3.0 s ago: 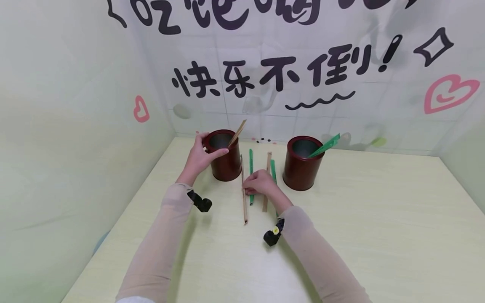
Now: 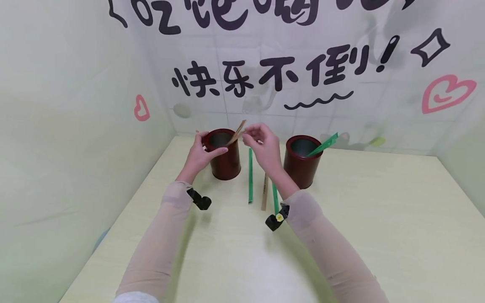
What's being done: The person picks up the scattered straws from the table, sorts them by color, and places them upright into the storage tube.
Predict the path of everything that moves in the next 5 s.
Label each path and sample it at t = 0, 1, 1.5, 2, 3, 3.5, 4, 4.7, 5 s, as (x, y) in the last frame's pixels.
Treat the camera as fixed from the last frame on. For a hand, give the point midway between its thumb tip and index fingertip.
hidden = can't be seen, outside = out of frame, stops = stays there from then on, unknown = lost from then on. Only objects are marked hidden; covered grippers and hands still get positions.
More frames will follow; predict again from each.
brown paper-wrapped straw: (266, 183) (266, 183) (266, 183) (267, 181) (265, 180) (263, 169) (262, 146) (260, 112) (251, 113)
right hand: (238, 133) (254, 159) (258, 173) (256, 183) (258, 185) (257, 175) (254, 156) (242, 129) (235, 124)

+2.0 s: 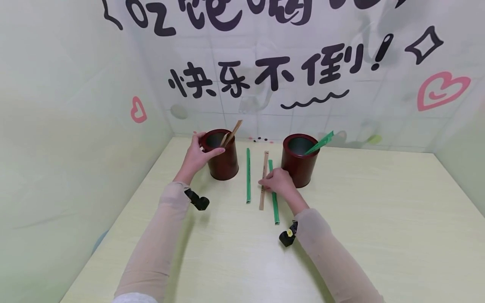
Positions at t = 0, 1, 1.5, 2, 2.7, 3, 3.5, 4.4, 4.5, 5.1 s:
brown paper-wrapped straw: (264, 181) (263, 180) (260, 169) (258, 145) (256, 112) (247, 113) (234, 137) (230, 138) stops
right hand: (254, 183) (256, 185) (254, 175) (251, 156) (239, 129) (231, 125) (224, 133) (254, 144) (259, 147) (308, 147)

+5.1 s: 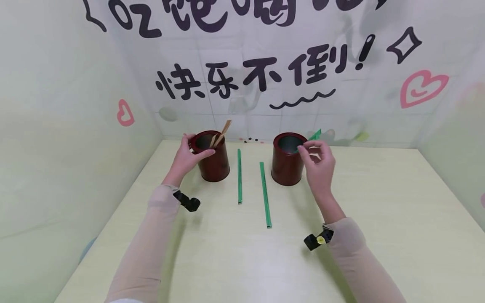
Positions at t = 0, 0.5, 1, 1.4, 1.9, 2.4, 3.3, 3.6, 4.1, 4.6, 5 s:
green paper-wrapped straw: (265, 194) (265, 194) (265, 194) (265, 194) (265, 194) (265, 194) (265, 194) (265, 194) (264, 192) (260, 186) (262, 162)
left hand: (196, 141) (194, 133) (190, 124) (200, 121) (228, 130) (250, 151) (256, 175) (256, 180) (256, 185) (256, 177) (256, 154)
right hand: (296, 146) (306, 142) (291, 143) stops

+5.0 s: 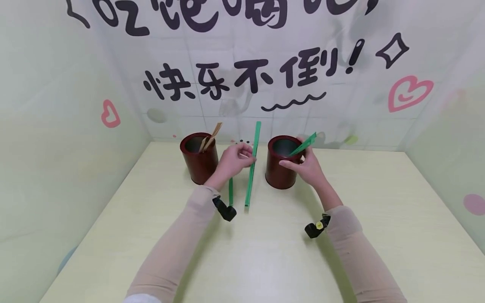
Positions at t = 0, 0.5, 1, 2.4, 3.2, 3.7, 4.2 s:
green paper-wrapped straw: (253, 164) (257, 129) (266, 119) (302, 144) stops
green paper-wrapped straw: (231, 179) (231, 179) (231, 179) (231, 179) (230, 179) (230, 177) (240, 155)
left hand: (248, 156) (251, 128) (261, 123) (229, 175) (224, 183) (222, 185) (231, 166)

